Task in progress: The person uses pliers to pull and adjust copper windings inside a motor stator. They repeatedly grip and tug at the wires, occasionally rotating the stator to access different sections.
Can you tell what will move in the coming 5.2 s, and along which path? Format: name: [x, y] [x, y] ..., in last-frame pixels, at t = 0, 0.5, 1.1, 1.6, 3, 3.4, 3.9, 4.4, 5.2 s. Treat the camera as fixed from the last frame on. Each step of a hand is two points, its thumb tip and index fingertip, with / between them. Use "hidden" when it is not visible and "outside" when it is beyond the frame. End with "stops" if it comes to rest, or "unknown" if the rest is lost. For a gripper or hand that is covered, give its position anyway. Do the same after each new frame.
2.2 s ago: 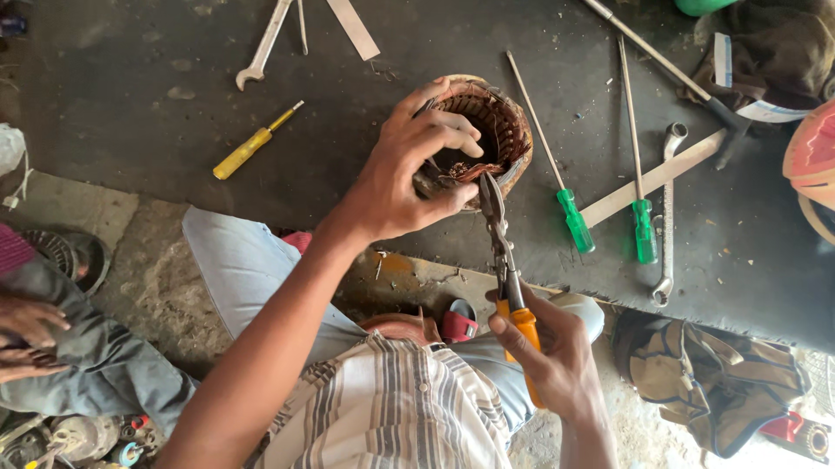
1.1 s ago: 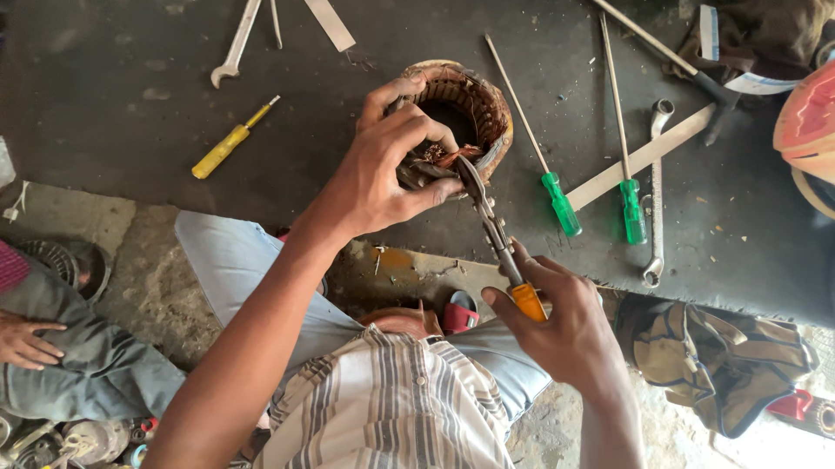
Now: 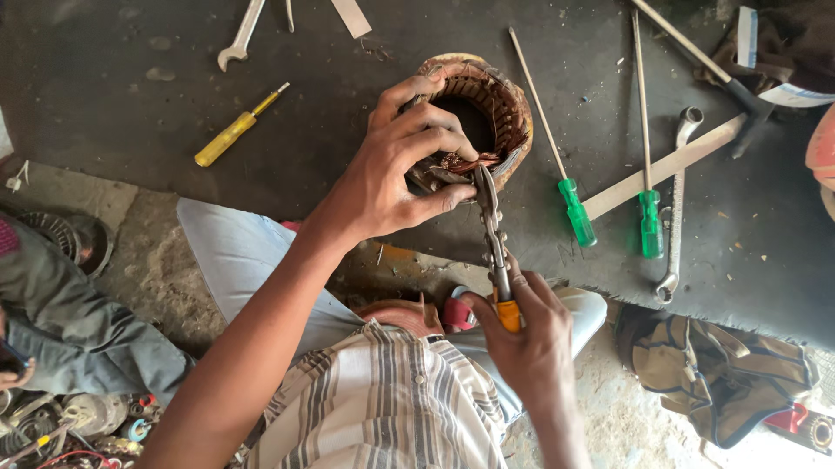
motor stator with copper windings: [467, 122] [466, 121] [467, 123] [466, 126] [468, 122] [463, 128] [462, 129] [463, 131] [481, 139]
left hand: [468, 194]/[467, 157] [469, 195]/[470, 166] [472, 198]/[472, 168] [470, 198]/[472, 168] [470, 196]/[470, 169] [467, 199]/[469, 173] [466, 198]/[467, 173] [467, 200]/[465, 176] [475, 171]/[474, 139]
right hand: [467, 295]/[494, 270] [462, 293]/[505, 269] [462, 286]/[503, 268] [482, 274]/[511, 283] [483, 271]/[520, 269] [480, 269]/[515, 271] [480, 270]/[515, 272] [484, 272]/[518, 277] [494, 274]/[516, 284]

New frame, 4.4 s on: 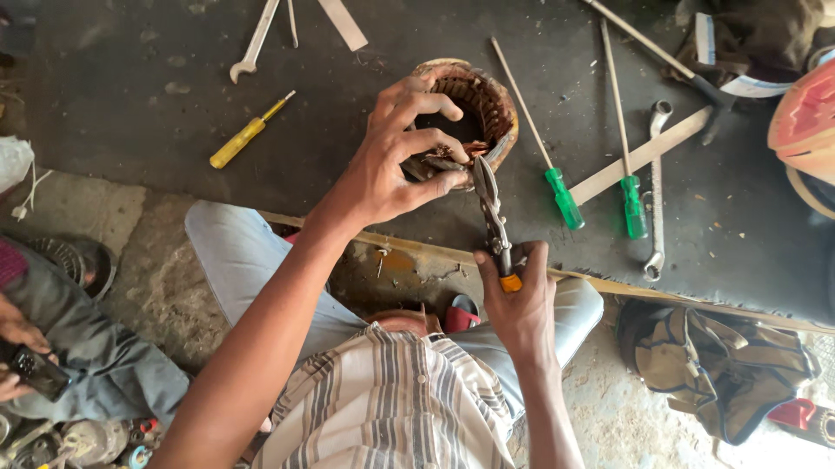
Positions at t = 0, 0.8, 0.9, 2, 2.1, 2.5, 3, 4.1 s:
motor stator with copper windings: [453, 122] [469, 123] [471, 126] [480, 135] [475, 135] [465, 138] [454, 127] [449, 123]
orange-handled cutting pliers: [498, 236] [507, 243] [508, 244] [511, 248] [508, 248] [502, 245] [498, 237] [494, 241]
left hand: [461, 185]/[458, 163] [465, 154]/[462, 122] [470, 163]/[475, 131] [481, 131]/[490, 139] [491, 131]/[505, 137] [532, 119]/[513, 99] [457, 184]/[456, 145] [455, 186]/[454, 154]

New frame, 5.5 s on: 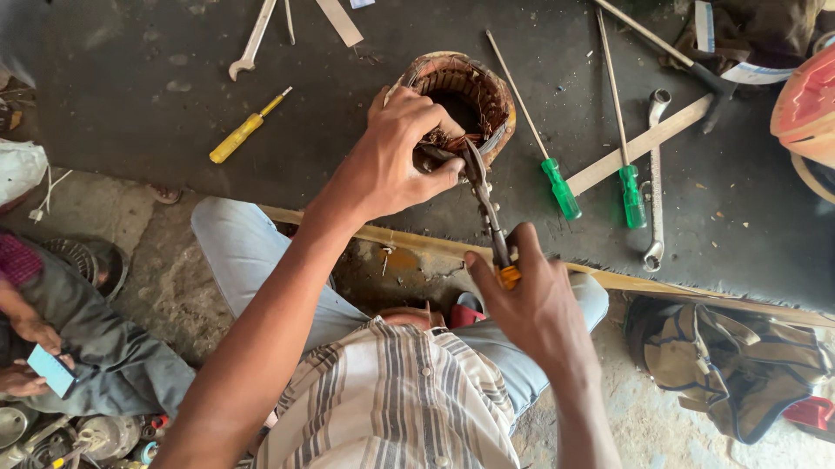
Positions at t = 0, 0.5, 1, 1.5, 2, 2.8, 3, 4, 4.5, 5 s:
motor stator with copper windings: [453, 115] [445, 105] [445, 109] [443, 112] [440, 104] [443, 106] [439, 105] [439, 105] [442, 104] [449, 103]
right hand: [471, 257]/[508, 258] [463, 245]/[497, 246] [463, 253]/[494, 254] [469, 252]/[508, 233] [478, 247]/[510, 239] [484, 280]/[465, 246] [477, 262]/[512, 244] [465, 251]/[502, 253] [460, 251]/[506, 240] [468, 253]/[507, 252]

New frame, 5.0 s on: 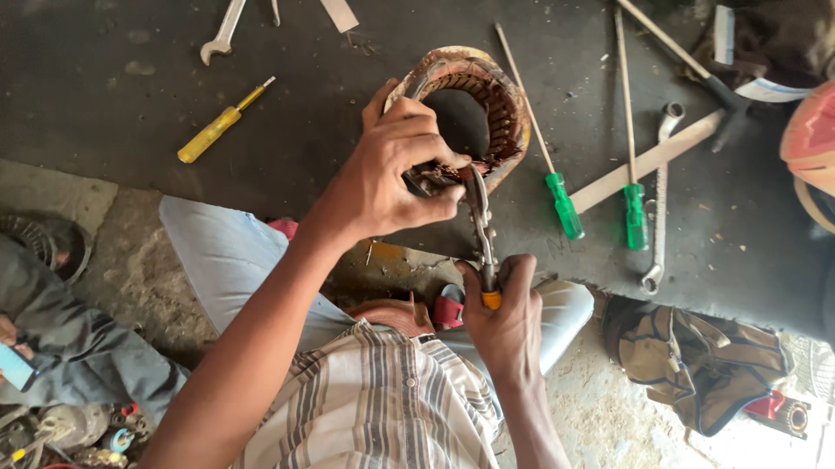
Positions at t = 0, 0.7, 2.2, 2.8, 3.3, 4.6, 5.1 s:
motor stator with copper windings: [459, 120] [460, 121] [457, 123] [457, 131] [481, 137] [491, 151] [482, 151]
orange-handled cutting pliers: [485, 251] [479, 252] [473, 243] [474, 253] [506, 272] [501, 303] [497, 278]
left hand: [456, 199]/[456, 169] [454, 192]/[452, 165] [452, 185]/[451, 162] [456, 185]/[450, 155] [464, 163]/[460, 151] [498, 135]/[493, 141] [541, 160]/[553, 125]
right hand: [466, 269]/[505, 271] [453, 268]/[489, 274] [451, 262]/[478, 275] [454, 270]/[478, 277] [486, 285]/[509, 292] [492, 322]/[504, 321] [482, 299]/[498, 304]

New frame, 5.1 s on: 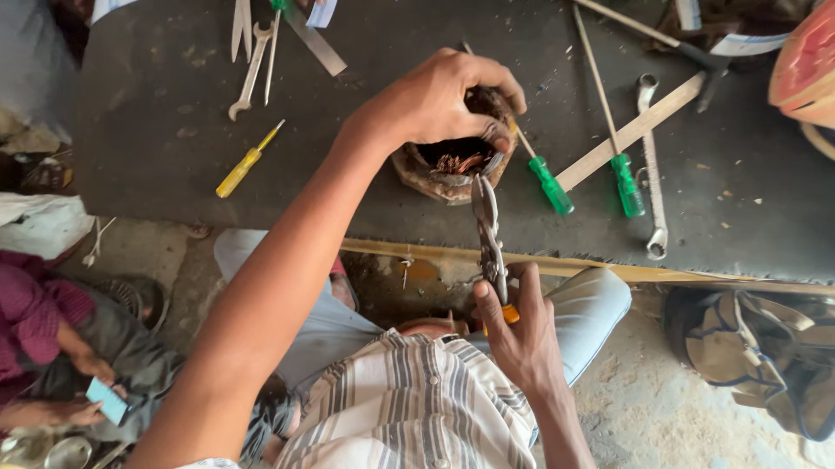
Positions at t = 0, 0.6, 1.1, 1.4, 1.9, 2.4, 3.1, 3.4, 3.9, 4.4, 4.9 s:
motor stator with copper windings: [453, 143] [451, 140] [449, 144] [443, 142] [442, 143] [440, 144] [436, 140] [436, 141] [436, 138] [438, 143] [441, 144]
orange-handled cutting pliers: [493, 263] [501, 260] [493, 257] [486, 260] [480, 263] [484, 264] [483, 252] [471, 261] [486, 260] stops
left hand: [507, 142]/[513, 109] [469, 195]/[457, 164] [448, 202]/[445, 169] [447, 206]/[443, 173] [445, 208]/[445, 178] [445, 208]/[445, 175] [445, 198]/[439, 172] [446, 203]/[441, 178] [440, 209]/[439, 187] [447, 201]/[444, 180] [445, 209]/[444, 189]
right hand: [479, 282]/[502, 290] [490, 280]/[513, 288] [484, 279]/[513, 288] [466, 283]/[498, 273] [463, 282]/[494, 289] [461, 280]/[495, 292] [452, 284]/[490, 284] [440, 297]/[484, 280] [469, 275]/[495, 282] [458, 288]/[493, 286] [466, 273]/[495, 276]

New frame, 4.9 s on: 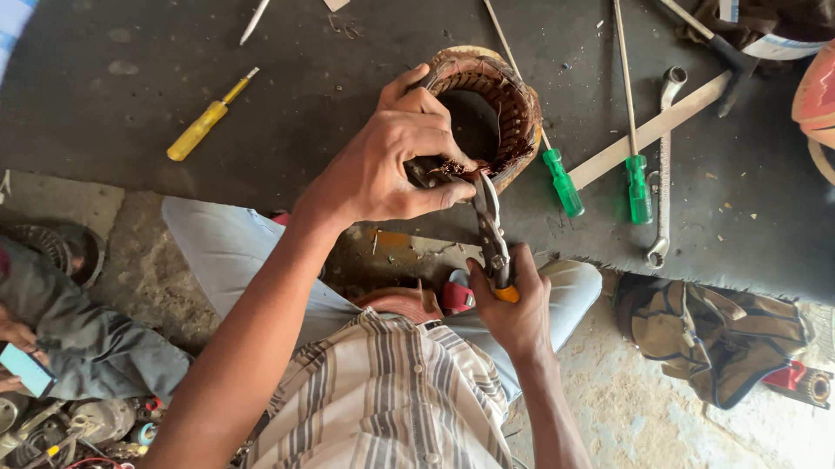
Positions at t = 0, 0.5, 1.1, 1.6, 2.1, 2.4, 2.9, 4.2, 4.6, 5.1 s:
motor stator with copper windings: [468, 122] [470, 119] [467, 125] [469, 126] [467, 129] [473, 126] [486, 127] [474, 123] [469, 128] [464, 121]
orange-handled cutting pliers: [494, 249] [494, 245] [499, 248] [495, 256] [499, 272] [531, 276] [556, 289] [496, 253] stops
left hand: [466, 200]/[466, 176] [466, 191]/[463, 169] [461, 190]/[460, 169] [464, 195]/[460, 162] [466, 197]/[463, 164] [485, 171]/[472, 156] [472, 150]/[480, 113] [464, 190]/[459, 146] [459, 194]/[460, 156] [455, 204]/[463, 167]
right hand: [470, 261]/[501, 267] [467, 269]/[496, 270] [467, 263]/[499, 272] [464, 286]/[500, 288] [475, 299]/[512, 291] [498, 299]/[529, 297] [523, 318]/[541, 312] [481, 290]/[502, 280] [477, 285]/[515, 263] [478, 267]/[510, 273]

